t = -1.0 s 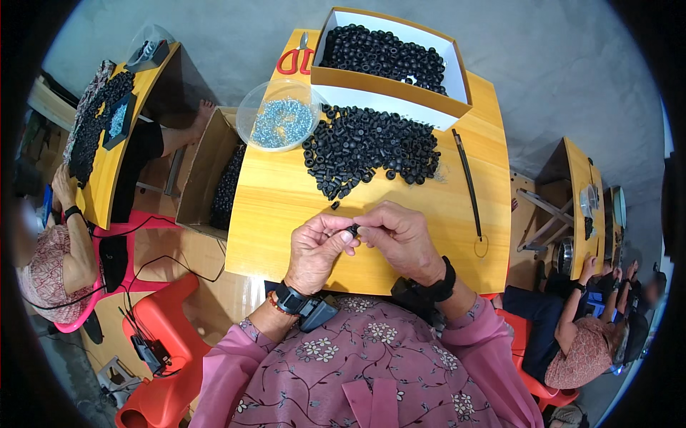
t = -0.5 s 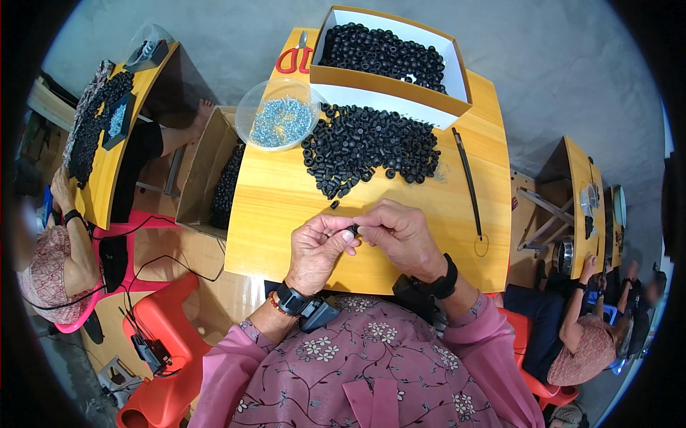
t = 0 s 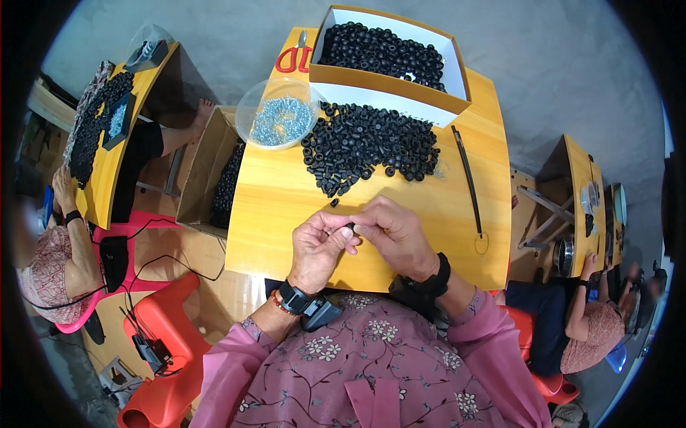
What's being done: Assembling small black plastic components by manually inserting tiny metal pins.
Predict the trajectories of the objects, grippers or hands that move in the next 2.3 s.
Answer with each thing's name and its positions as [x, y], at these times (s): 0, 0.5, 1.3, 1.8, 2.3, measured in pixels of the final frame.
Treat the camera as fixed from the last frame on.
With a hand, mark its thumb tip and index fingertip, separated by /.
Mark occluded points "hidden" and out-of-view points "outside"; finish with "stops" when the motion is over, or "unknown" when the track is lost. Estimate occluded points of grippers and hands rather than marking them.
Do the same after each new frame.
right hand: [359, 229]/[355, 223] [366, 230]/[354, 220] [362, 244]/[356, 224] stops

